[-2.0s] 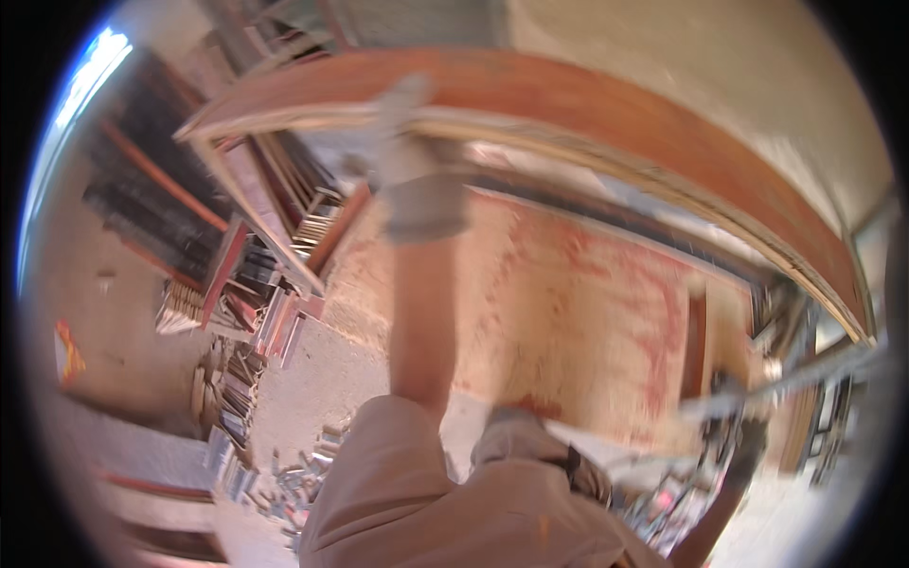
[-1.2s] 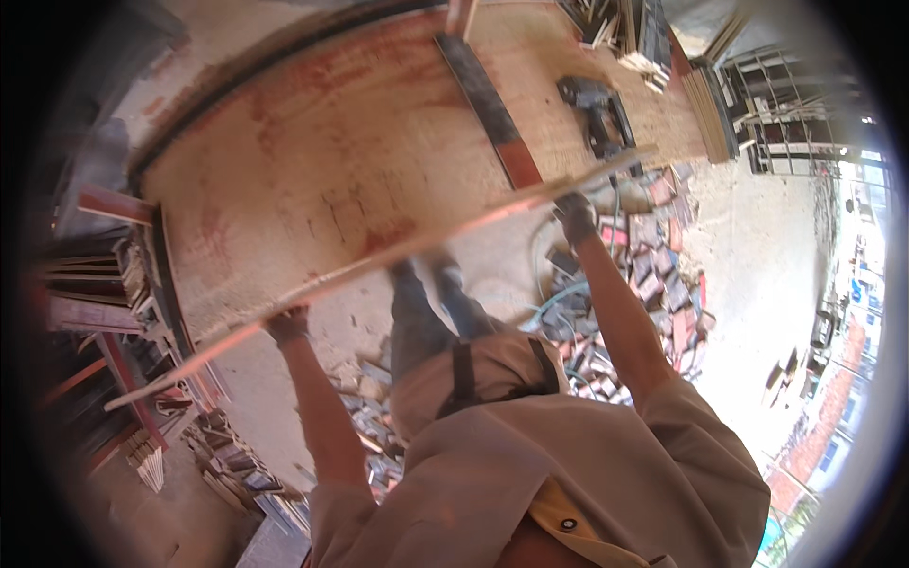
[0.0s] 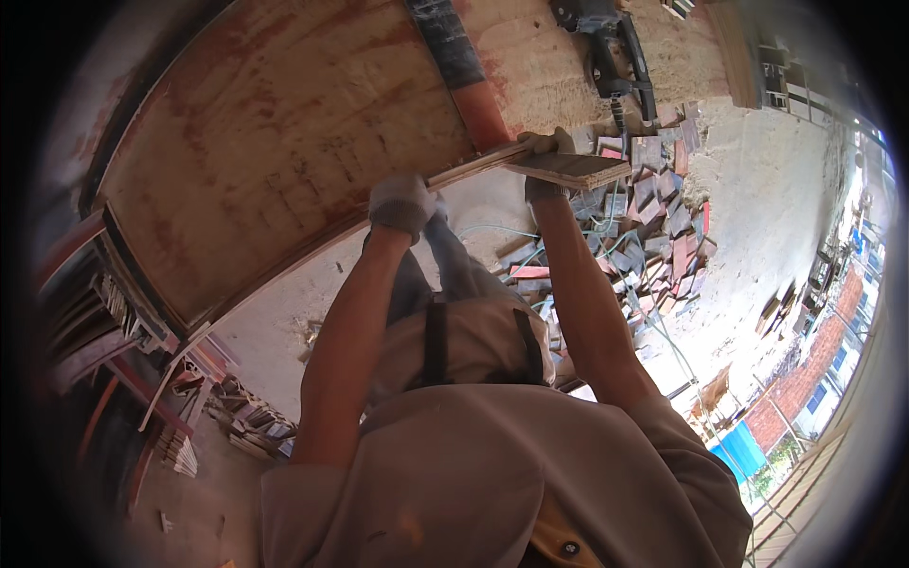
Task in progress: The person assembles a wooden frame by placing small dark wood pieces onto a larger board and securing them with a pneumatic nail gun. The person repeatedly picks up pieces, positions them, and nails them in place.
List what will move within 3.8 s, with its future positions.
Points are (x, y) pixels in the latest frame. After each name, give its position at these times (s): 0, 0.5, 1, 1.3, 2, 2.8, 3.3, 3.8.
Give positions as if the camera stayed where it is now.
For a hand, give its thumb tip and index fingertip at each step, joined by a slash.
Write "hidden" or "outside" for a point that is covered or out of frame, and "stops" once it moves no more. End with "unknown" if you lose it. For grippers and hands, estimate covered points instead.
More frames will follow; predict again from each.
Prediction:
long red board with end legs: (334, 236) (288, 288) (240, 309) (189, 355) (189, 376) stops
long black wood strip: hidden hidden hidden hidden (123, 502) (120, 500) (104, 516) hidden
left hand: (437, 193)/(418, 191) (379, 230)/(351, 212) (172, 401)/(175, 397) (157, 388)/(154, 376) (154, 382)/(148, 374) (119, 464)/(132, 478) (106, 489)/(104, 487) (106, 429)/(82, 412)
right hand: (559, 128)/(547, 146) (498, 210)/(487, 205) (264, 296)/(266, 264) (263, 280)/(276, 251) (199, 310)/(200, 300) (122, 393)/(122, 386) (111, 395)/(111, 388) (102, 377)/(102, 378)

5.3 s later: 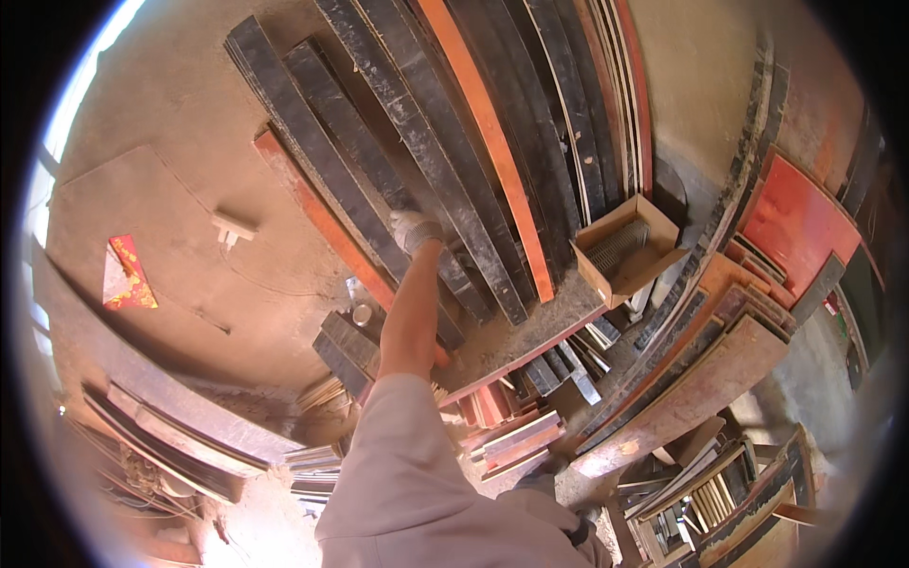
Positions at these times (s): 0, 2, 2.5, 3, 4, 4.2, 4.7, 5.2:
long black wood strip: (384, 173) outside outside (783, 561) stops
left hand: (420, 212)/(398, 218) outside (761, 546)/(759, 527) (743, 509)/(738, 508) outside outside outside outside
right hand: (628, 564)/(635, 563) outside outside (451, 546)/(451, 536) outside outside outside outside

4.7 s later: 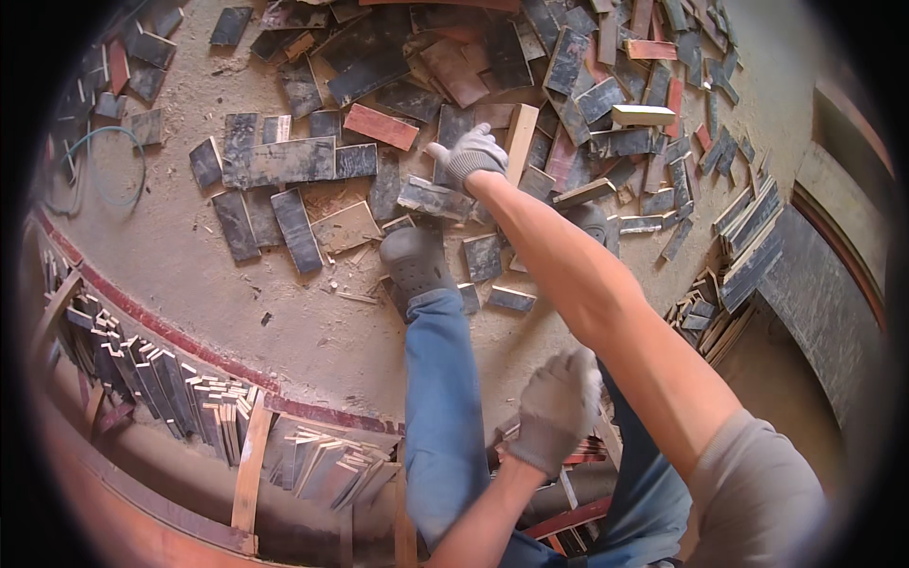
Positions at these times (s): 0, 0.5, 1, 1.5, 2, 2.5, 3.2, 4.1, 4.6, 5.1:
bunch of small wood offcuts: hidden (555, 66) (526, 70) (486, 62) (474, 80) (513, 387) outside hidden hidden hidden
left hand: (577, 377)/(575, 350) (582, 346)/(575, 317) (582, 333)/(570, 306) (579, 333)/(564, 305) (558, 333)/(539, 301) (403, 500)/(421, 395) outside (162, 559)/(159, 549) unknown
right hand: (439, 150)/(488, 133) (553, 64)/(592, 69) (518, 84)/(548, 62) (467, 92)/(502, 59) (442, 92)/(465, 86) (432, 550)/(436, 456) unknown

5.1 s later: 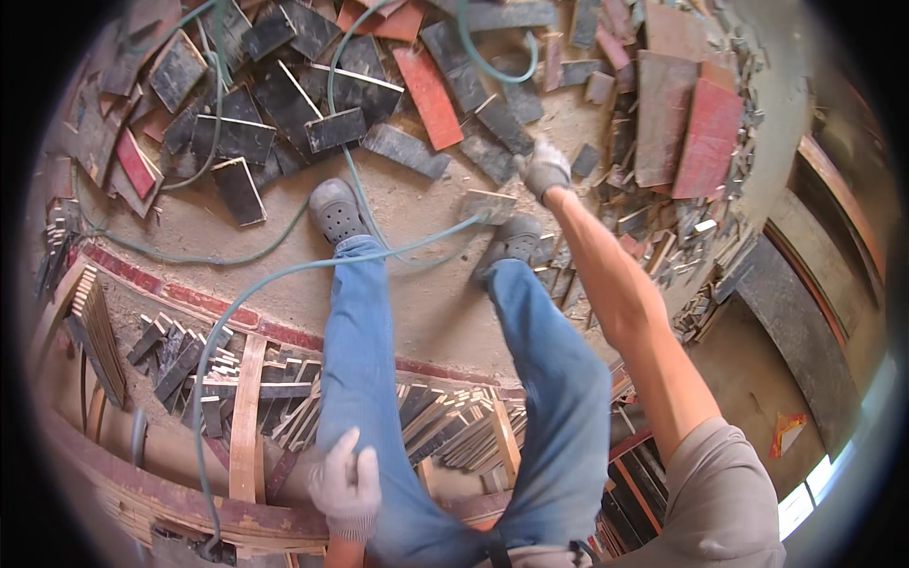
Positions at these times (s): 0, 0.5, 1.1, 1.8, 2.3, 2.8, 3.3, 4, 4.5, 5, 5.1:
long black wood strip: (399, 531) (399, 531) (399, 531) (399, 531) (399, 531) (401, 529) (402, 534) (383, 550) (376, 546) stops
short dark wood piece: hidden (403, 173) (453, 227) outside (424, 530) (432, 527) stops
small dark wood slat: hidden hidden (460, 257) outside (361, 538) stops
left hand: (368, 450)/(354, 434) (364, 456)/(341, 437) (429, 450)/(384, 409) outside (436, 536)/(428, 540) (406, 523)/(406, 516) (405, 530)/(403, 525) (343, 539)/(344, 547) (319, 531)/(310, 534) stops
right hand: (517, 158)/(539, 144) (431, 180)/(433, 169) (473, 328)/(487, 298) outside (355, 565)/(348, 560) (314, 532)/(312, 536) (288, 533)/(292, 539) (305, 533)/(282, 533) (310, 537)/(285, 532) stops

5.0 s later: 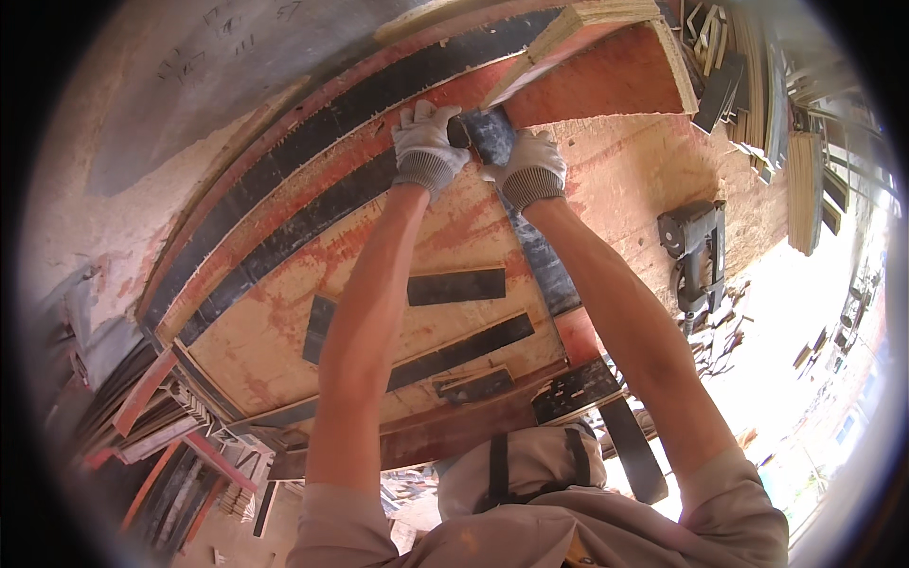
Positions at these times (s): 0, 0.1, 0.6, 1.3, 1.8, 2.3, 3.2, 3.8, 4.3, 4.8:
small dark wood slat: (456, 287) (456, 287) (456, 287) (456, 287) (456, 287) (427, 236) (468, 131) stops
left hand: (461, 151)/(457, 110) (461, 151)/(457, 111) (464, 154)/(457, 114) (464, 151)/(455, 107) (491, 234)/(471, 174) (430, 268)/(397, 241) (457, 164)/(460, 133) (470, 150)/(455, 109) (472, 132)/(449, 109) (472, 118)/(446, 112)
right hand: (476, 168)/(525, 144) (479, 170)/(526, 144) (484, 175)/(526, 145) (481, 170)/(527, 142) (483, 168)/(527, 138) (486, 170)/(524, 143) (485, 169)/(526, 134) (483, 171)/(521, 141) (488, 175)/(528, 140) (675, 259)/(704, 241)

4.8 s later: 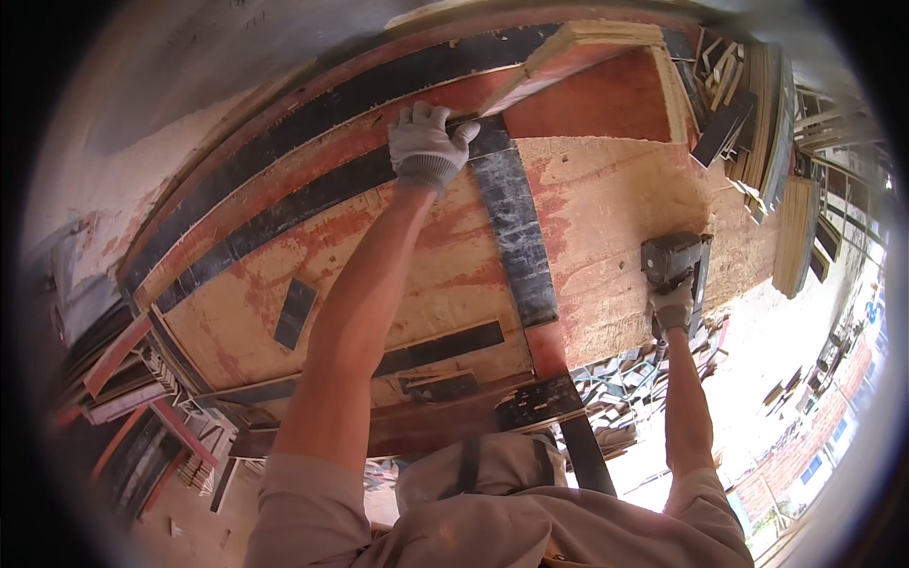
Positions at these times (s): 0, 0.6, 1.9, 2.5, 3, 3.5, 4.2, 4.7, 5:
small dark wood slat: (472, 139) (475, 136) (479, 139) (467, 139) (446, 149) stops
pneumatic nail gun: (676, 277) (695, 294) (516, 226) (512, 228) (510, 232) (512, 230) (531, 216) (499, 215) (494, 248)
left hand: (472, 128)/(448, 118) (472, 124)/(452, 121) (474, 122)/(453, 125) (474, 135)/(457, 117) (405, 185)/(393, 140) (404, 180)/(392, 137) (423, 183)/(406, 139) (425, 182)/(405, 138) (413, 173)/(402, 140)
right hand: (654, 289)/(686, 276) (676, 300)/(678, 306) (526, 237)/(540, 206) (529, 234)/(538, 208) (511, 241)/(536, 212) (509, 247)/(532, 210) (497, 248)/(500, 254) (473, 249)/(478, 259) (476, 275)/(490, 295)

